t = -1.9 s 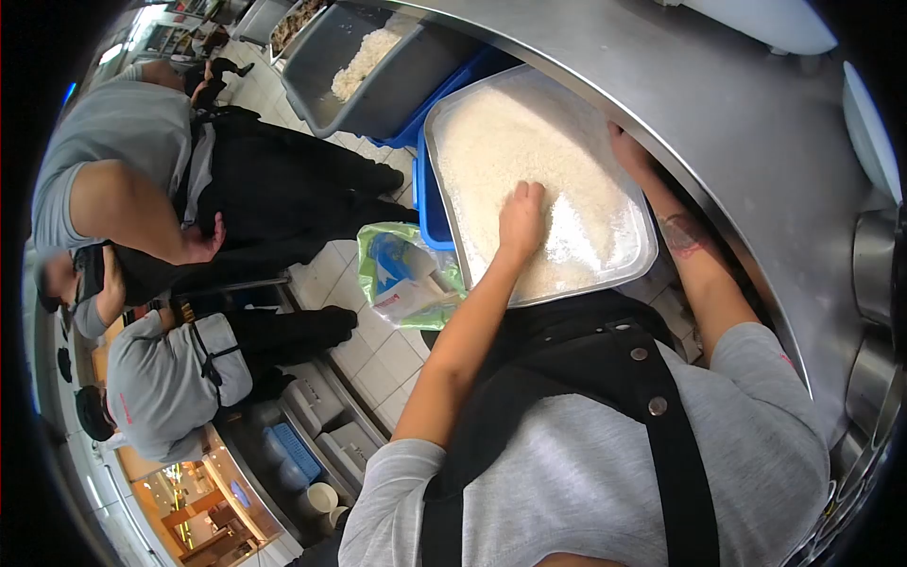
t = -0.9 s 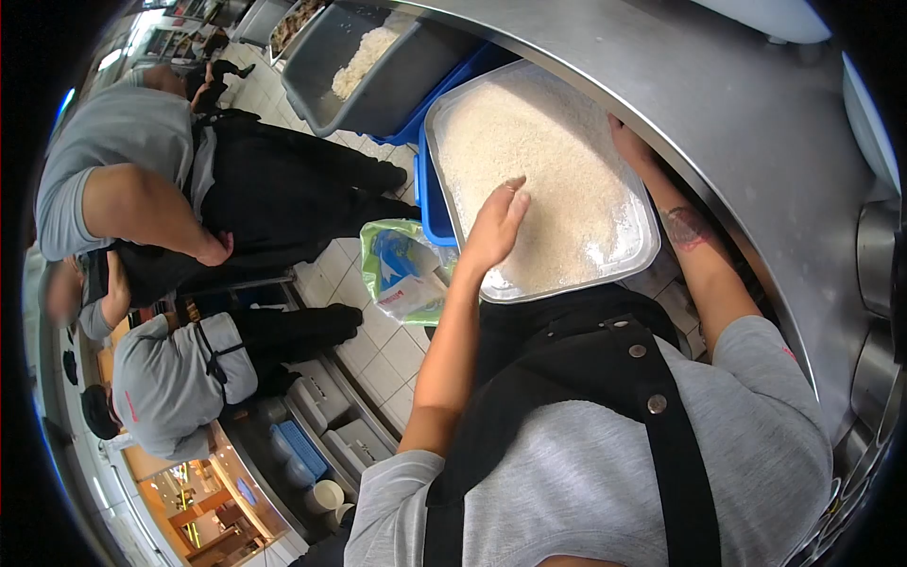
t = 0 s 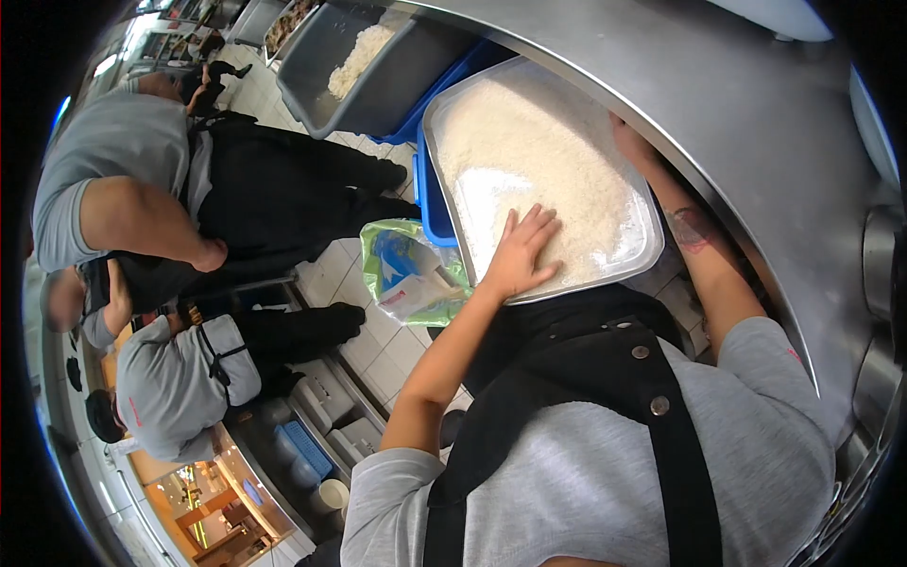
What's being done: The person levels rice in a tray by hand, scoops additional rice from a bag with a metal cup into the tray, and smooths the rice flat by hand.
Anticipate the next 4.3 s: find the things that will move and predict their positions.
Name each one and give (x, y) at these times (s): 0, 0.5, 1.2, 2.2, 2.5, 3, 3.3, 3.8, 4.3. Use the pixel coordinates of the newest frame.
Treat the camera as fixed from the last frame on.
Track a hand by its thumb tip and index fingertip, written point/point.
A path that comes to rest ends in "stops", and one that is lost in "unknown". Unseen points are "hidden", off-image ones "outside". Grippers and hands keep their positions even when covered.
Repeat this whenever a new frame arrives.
left hand: (559, 264)/(560, 221) (531, 182)/(515, 154) (497, 151)/(501, 174) (552, 191)/(554, 165) (527, 206)/(527, 194) (502, 168)/(524, 139) (538, 194)/(552, 156) (607, 172)/(609, 140) (558, 201)/(563, 190)

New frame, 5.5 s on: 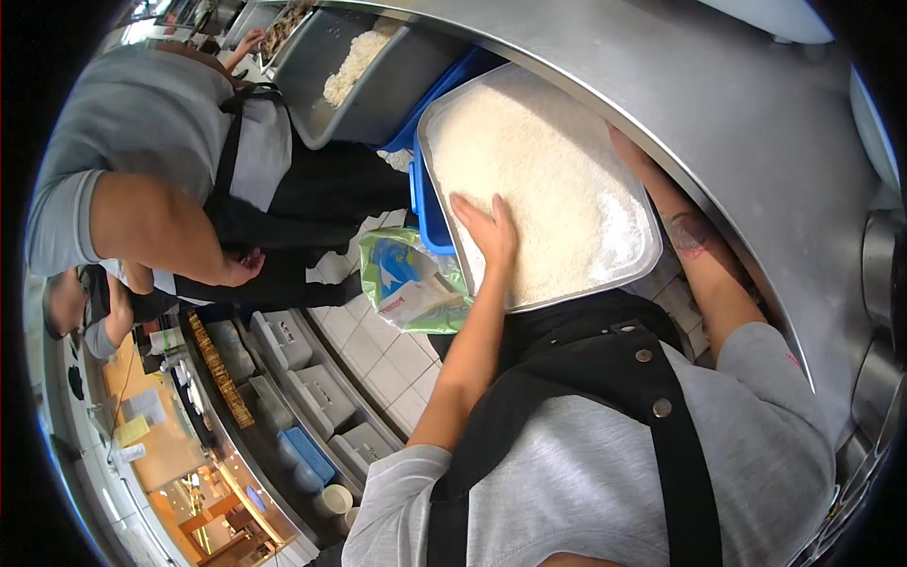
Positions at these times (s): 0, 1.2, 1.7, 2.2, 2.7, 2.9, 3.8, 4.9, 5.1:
left hand: (499, 197)/(456, 192) (531, 181)/(521, 158) (498, 204)/(511, 175) (572, 242)/(587, 203) (555, 187)/(549, 160) (537, 200)/(533, 181) (548, 170)/(546, 129) (526, 155)/(538, 125) (522, 156)/(536, 121)

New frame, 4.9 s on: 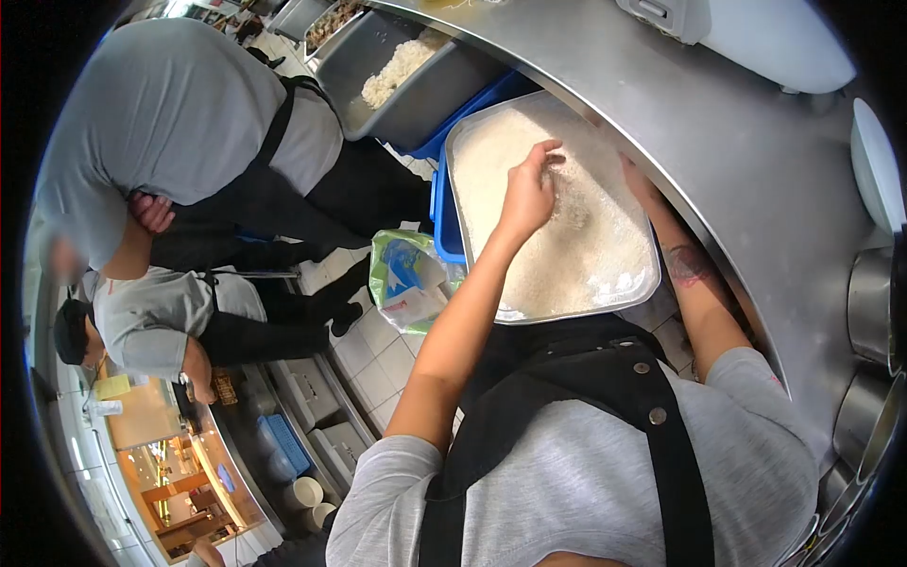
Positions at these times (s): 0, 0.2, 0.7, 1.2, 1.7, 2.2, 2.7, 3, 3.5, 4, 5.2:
left hand: (546, 175)/(560, 150) (542, 174)/(559, 145) (528, 245)/(484, 231) (559, 213)/(554, 189) (554, 269)/(562, 233) (541, 250)/(545, 233) (508, 205)/(529, 169) (568, 250)/(581, 219) (553, 213)/(558, 191) (541, 232)/(557, 215) (513, 182)/(495, 166)

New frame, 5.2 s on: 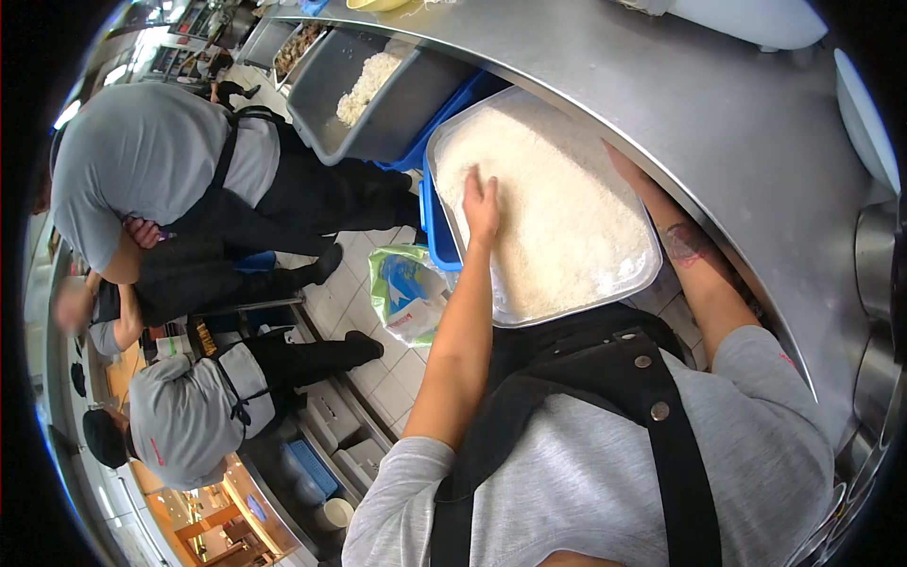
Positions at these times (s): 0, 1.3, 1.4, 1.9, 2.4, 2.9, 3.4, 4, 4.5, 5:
left hand: (499, 182)/(478, 168) (522, 248)/(531, 223) (512, 232)/(522, 202) (587, 284)/(603, 252) (532, 208)/(530, 188) (524, 216)/(544, 195) (569, 228)/(577, 196) (597, 198)/(597, 169) (575, 230)/(573, 224) (518, 175)/(522, 158)
right hand: (603, 126)/(622, 110) (623, 159)/(640, 142) (605, 136)/(622, 120) (602, 133)/(618, 118) (612, 140)/(627, 122) (577, 95)/(589, 80) (605, 137)/(617, 118) (633, 166)/(649, 150) (606, 129)/(627, 116) (613, 125)/(627, 120)

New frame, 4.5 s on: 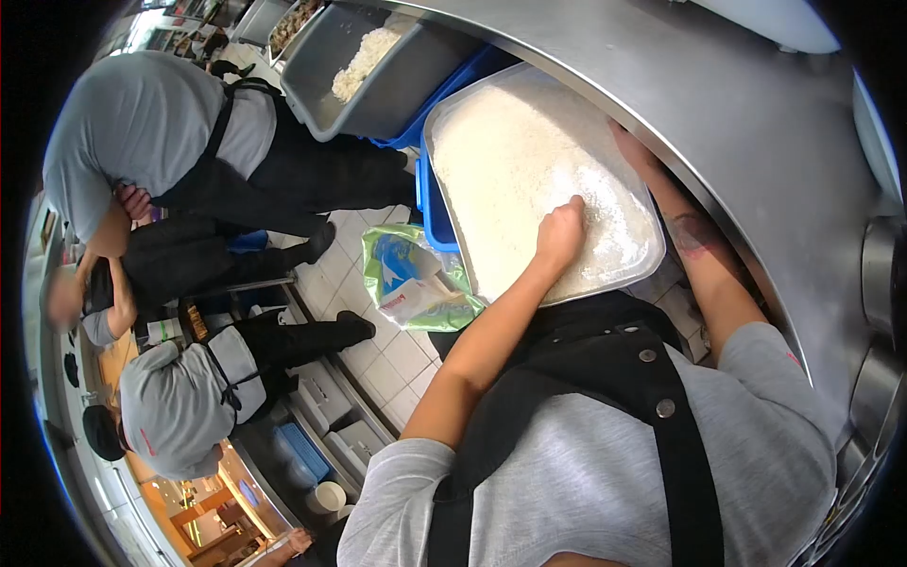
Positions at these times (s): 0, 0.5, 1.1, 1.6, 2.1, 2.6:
metal tray of rice: (543, 187) (543, 188) (547, 169) (533, 167) (533, 166) (547, 164)
left hand: (577, 214)/(576, 208) (522, 154)/(527, 137) (517, 242)/(470, 225) (521, 241)/(474, 222) unknown
right hand: (612, 112)/(634, 101) (618, 110)/(633, 106) (612, 113)/(623, 113) (608, 103)/(606, 109) (613, 114)/(625, 113) (615, 111)/(624, 113)

